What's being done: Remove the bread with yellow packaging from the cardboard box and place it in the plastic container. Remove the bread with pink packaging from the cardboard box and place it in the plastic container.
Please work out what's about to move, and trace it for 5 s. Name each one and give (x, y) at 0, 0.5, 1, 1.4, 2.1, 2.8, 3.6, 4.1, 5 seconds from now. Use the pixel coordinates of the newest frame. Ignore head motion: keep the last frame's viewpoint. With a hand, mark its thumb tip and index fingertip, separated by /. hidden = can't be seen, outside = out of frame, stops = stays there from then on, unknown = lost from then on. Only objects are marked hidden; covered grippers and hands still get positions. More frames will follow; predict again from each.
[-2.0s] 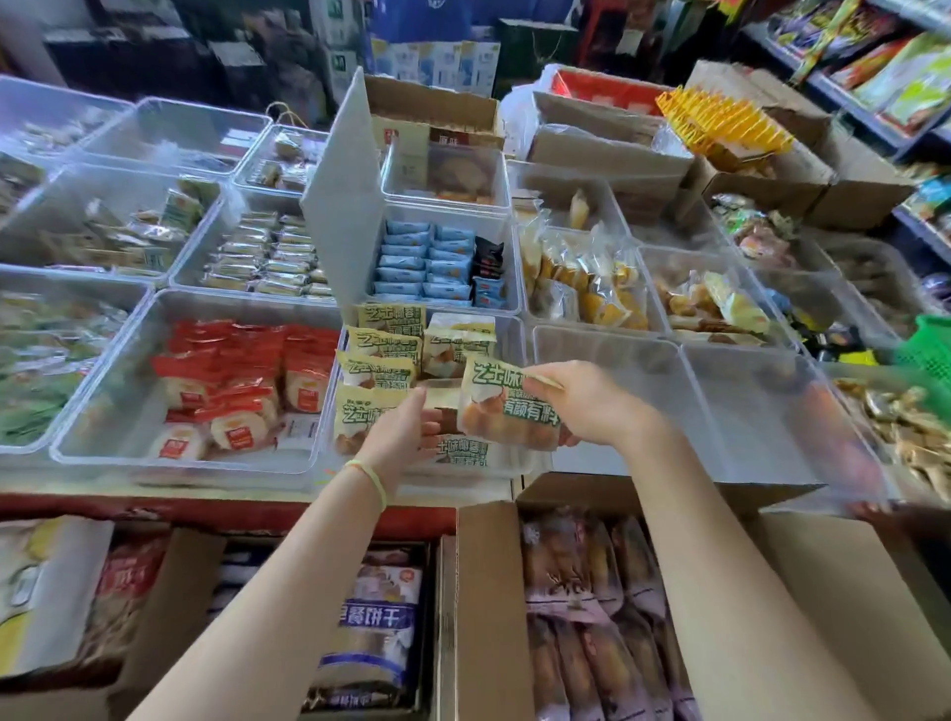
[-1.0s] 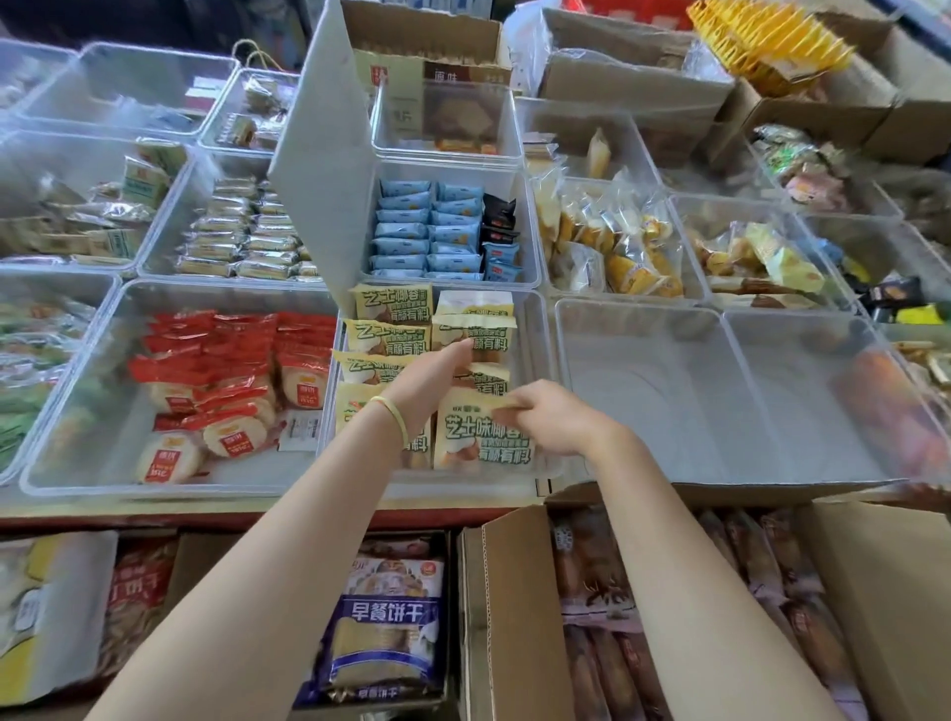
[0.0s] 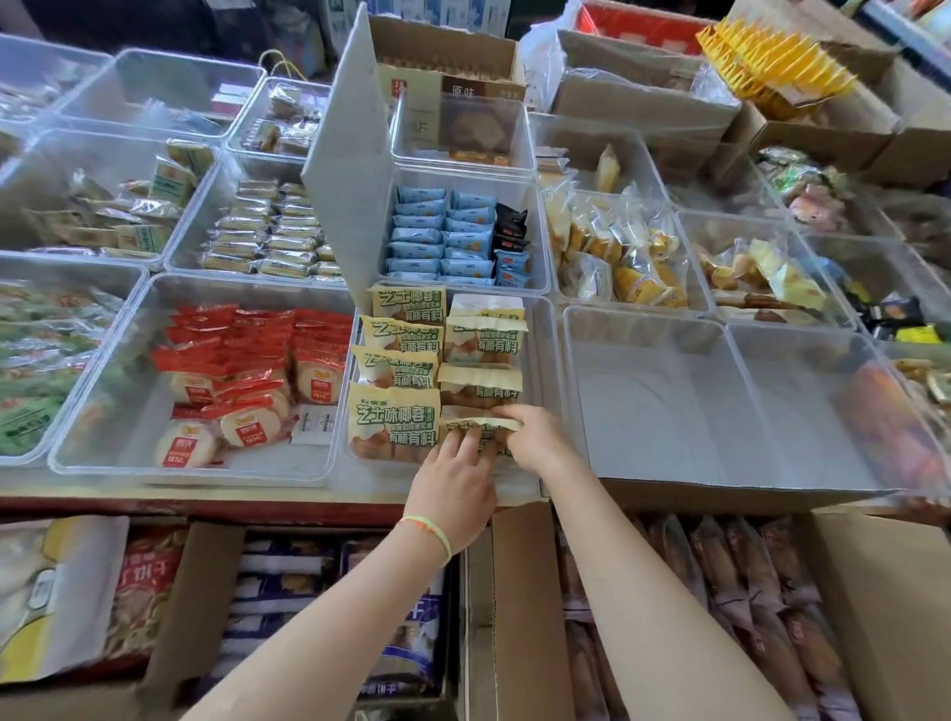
yellow packaged bread: (480, 387) (478, 378) (489, 362) (484, 377) (479, 385) stops
pink packaged bread: (591, 570) (591, 570) (591, 570) (591, 570) (591, 570) (597, 556) (722, 377) (614, 363) (613, 362)
left hand: (488, 478)/(491, 440) (485, 444)/(480, 436) (468, 419)/(463, 402) (456, 396)/(449, 380) (666, 514)/(643, 524) (603, 619)/(605, 613) (771, 410)/(723, 385) (578, 405)/(569, 382) (587, 397)/(566, 375)
right hand: (511, 430)/(490, 407) (519, 386)/(527, 365) (519, 359)/(509, 365) (514, 351)/(519, 343) (740, 506)/(714, 504) (634, 614)/(638, 594) (803, 429)/(800, 399) (646, 362)/(646, 356) (650, 361)/(637, 354)

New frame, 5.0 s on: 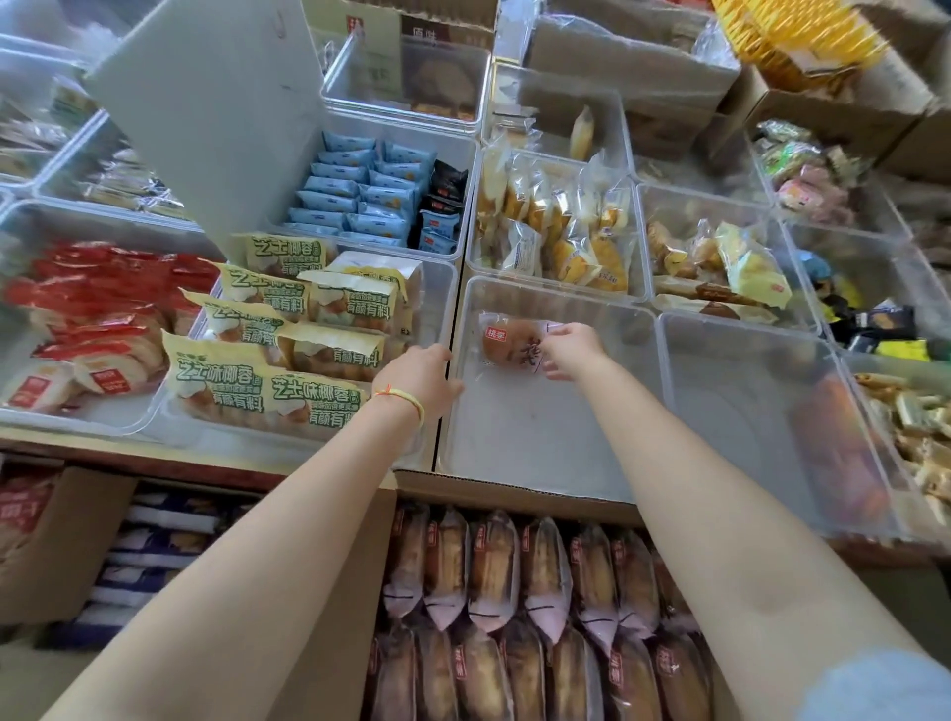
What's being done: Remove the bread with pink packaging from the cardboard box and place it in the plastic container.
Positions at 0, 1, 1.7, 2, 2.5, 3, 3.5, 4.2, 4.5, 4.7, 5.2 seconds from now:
pink packaged bread: (495, 569) (493, 565) (569, 590) (601, 452) (600, 362) (594, 341) (592, 346) stops
pink packaged bread: (547, 575) (547, 575) (547, 575) (547, 575) (547, 575) (547, 575) (547, 575) (547, 575) (543, 564) (543, 566) (607, 664)
left hand: (458, 376)/(447, 351) (410, 584)/(412, 552) (545, 607)/(539, 543) (601, 481)/(592, 433) (554, 372)/(537, 384) (536, 356)/(523, 345) (536, 370)/(515, 347) (547, 552)/(531, 598) (499, 616)/(502, 636) (490, 618)/(501, 637) (584, 629)/(555, 590)
right hand: (548, 345)/(538, 336) (489, 615)/(501, 618) (659, 570)/(673, 585) (636, 489)/(634, 409) (608, 375)/(622, 327) (591, 335)/(583, 324) (595, 354)/(591, 317) (536, 589)/(533, 602) (521, 620)/(546, 635) (554, 626)/(570, 585) (717, 680)/(732, 656)

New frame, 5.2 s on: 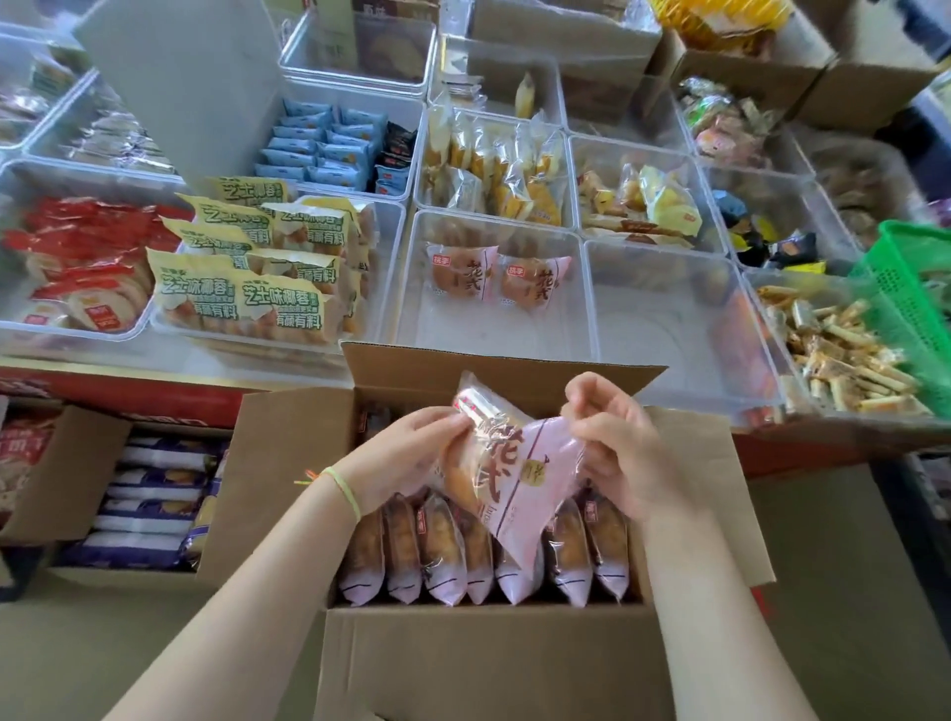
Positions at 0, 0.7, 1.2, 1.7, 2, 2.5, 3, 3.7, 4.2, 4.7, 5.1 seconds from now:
pink packaged bread: (510, 464) (481, 272) (455, 295) (463, 299) (466, 292) (456, 298) (456, 298) (456, 298) (464, 292) (472, 287) (458, 292)
pink packaged bread: (409, 445) (409, 445) (409, 445) (409, 445) (409, 445) (409, 445) (404, 444) (486, 392) (498, 263) (541, 284) (522, 301)
left hand: (482, 422)/(474, 424) (467, 296)/(433, 257) (424, 308)/(407, 296) (427, 309)/(410, 293) (440, 287)/(443, 285) (365, 466)/(353, 444) (345, 487)/(356, 460) (466, 382)/(452, 351) (498, 280)/(488, 227) (469, 281)/(469, 295) (483, 312)/(473, 311)
right hand: (567, 432)/(574, 411) (524, 264)/(518, 249) (468, 281)/(472, 278) (478, 292)/(486, 293) (509, 279)/(492, 263) (433, 480)/(429, 485) (417, 470)/(410, 469) (565, 330)/(545, 330) (489, 288)/(495, 245) (526, 289)/(542, 269) (520, 305)/(522, 287)

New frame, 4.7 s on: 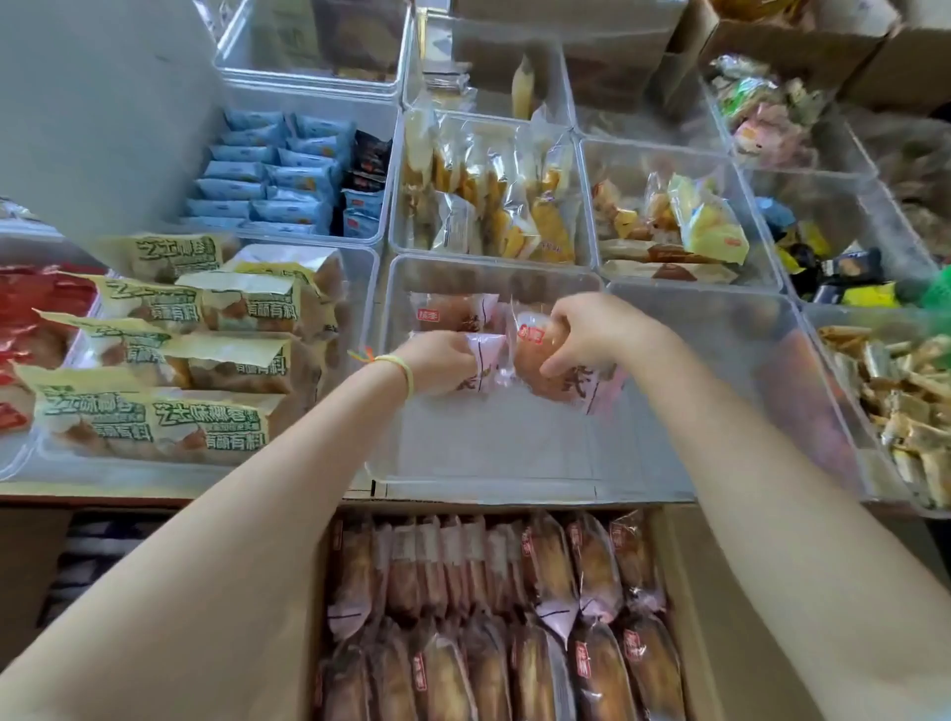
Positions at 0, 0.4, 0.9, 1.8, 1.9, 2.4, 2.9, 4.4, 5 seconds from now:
pink packaged bread: (557, 357) (531, 358) (530, 374) (540, 373) stops
pink packaged bread: (443, 679) (443, 679) (443, 679) (447, 695) (446, 692) (478, 629) (437, 510) (449, 413) (449, 413)
left hand: (464, 363)/(465, 377) (483, 389)/(470, 380) (478, 397)/(470, 381) (416, 651)/(417, 671) (410, 656)/(415, 668) (453, 698)/(442, 587) (433, 577)/(432, 505) (307, 494)/(317, 467) (287, 647)/(268, 671)
right hand: (539, 374)/(559, 341) (530, 371)/(532, 345) (549, 374)/(536, 339) (410, 706)/(431, 646) (433, 687)/(427, 663) (535, 615)/(531, 638) (447, 640)/(457, 550) (380, 585)/(400, 635) (356, 639)/(382, 614)

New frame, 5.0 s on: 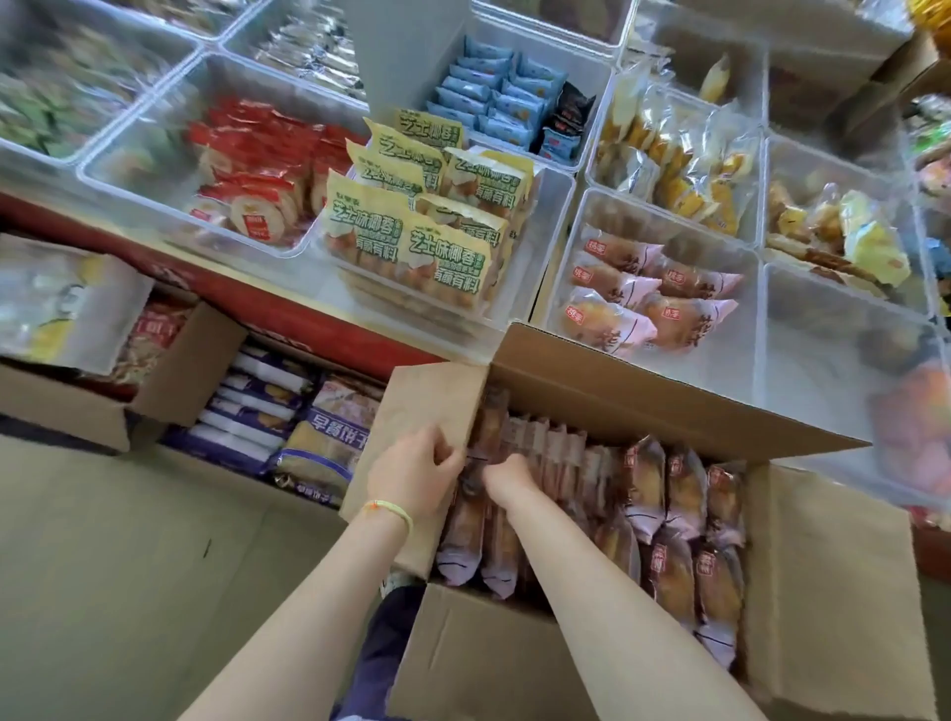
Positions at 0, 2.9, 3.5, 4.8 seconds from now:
pink packaged bread: (605, 323) (618, 302) (618, 313) (618, 313)
pink packaged bread: (487, 436) (682, 344) (709, 360) (709, 360)
pink packaged bread: (621, 550) (621, 550) (621, 550) (758, 536)
open cardboard box: (602, 520) (602, 520) (613, 541) (603, 527)
left hand: (457, 442)/(439, 453) (646, 336)/(630, 334) (666, 446)/(639, 465) (756, 499)/(716, 449)
right hand: (487, 471)/(501, 467) (698, 328)/(699, 316) (674, 452)/(684, 483) (795, 579)/(741, 501)

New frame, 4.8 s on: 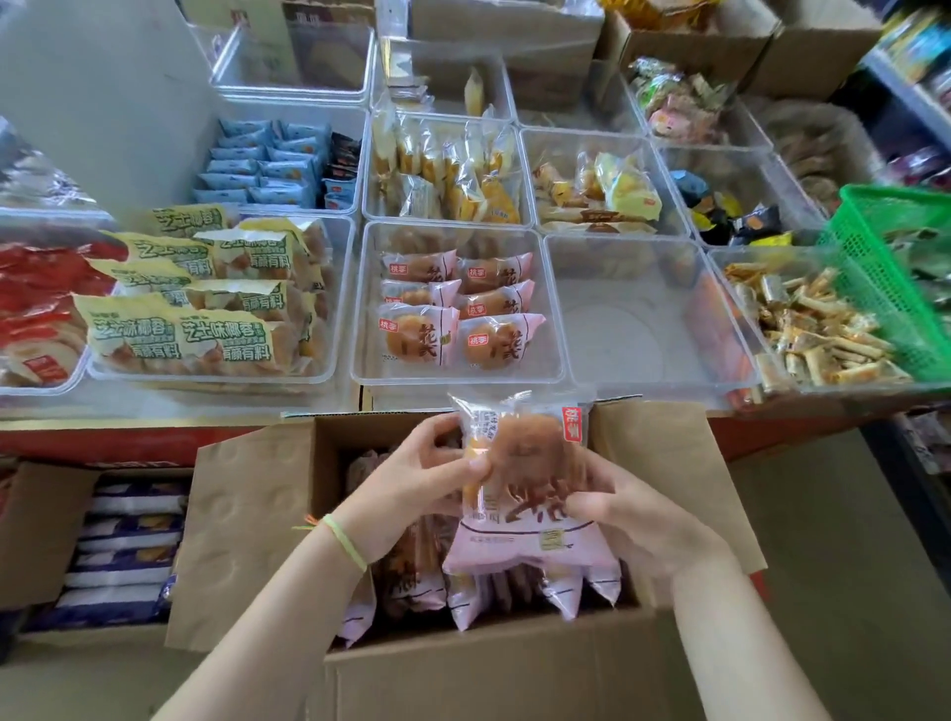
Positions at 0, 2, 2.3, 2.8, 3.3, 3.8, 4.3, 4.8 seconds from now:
pink packaged bread: (523, 488) (424, 366) (424, 366) (424, 366) (432, 363) stops
pink packaged bread: hidden (541, 532) (547, 534) (557, 467) (507, 301) (478, 340) (489, 367) (484, 368)
left hand: (488, 461)/(481, 425) (494, 551)/(489, 563) (494, 556)/(488, 563) (535, 484)/(530, 454) (436, 330)/(428, 344) (416, 370)/(426, 349) (416, 356)/(423, 334) (408, 362)/(437, 341)
right hand: (554, 512)/(520, 459) (533, 568)/(569, 520) (528, 557)/(565, 526) (568, 487)/(548, 428) (524, 333)/(526, 287) (500, 348)/(491, 326) (509, 375)/(496, 341) (486, 369)/(476, 354)

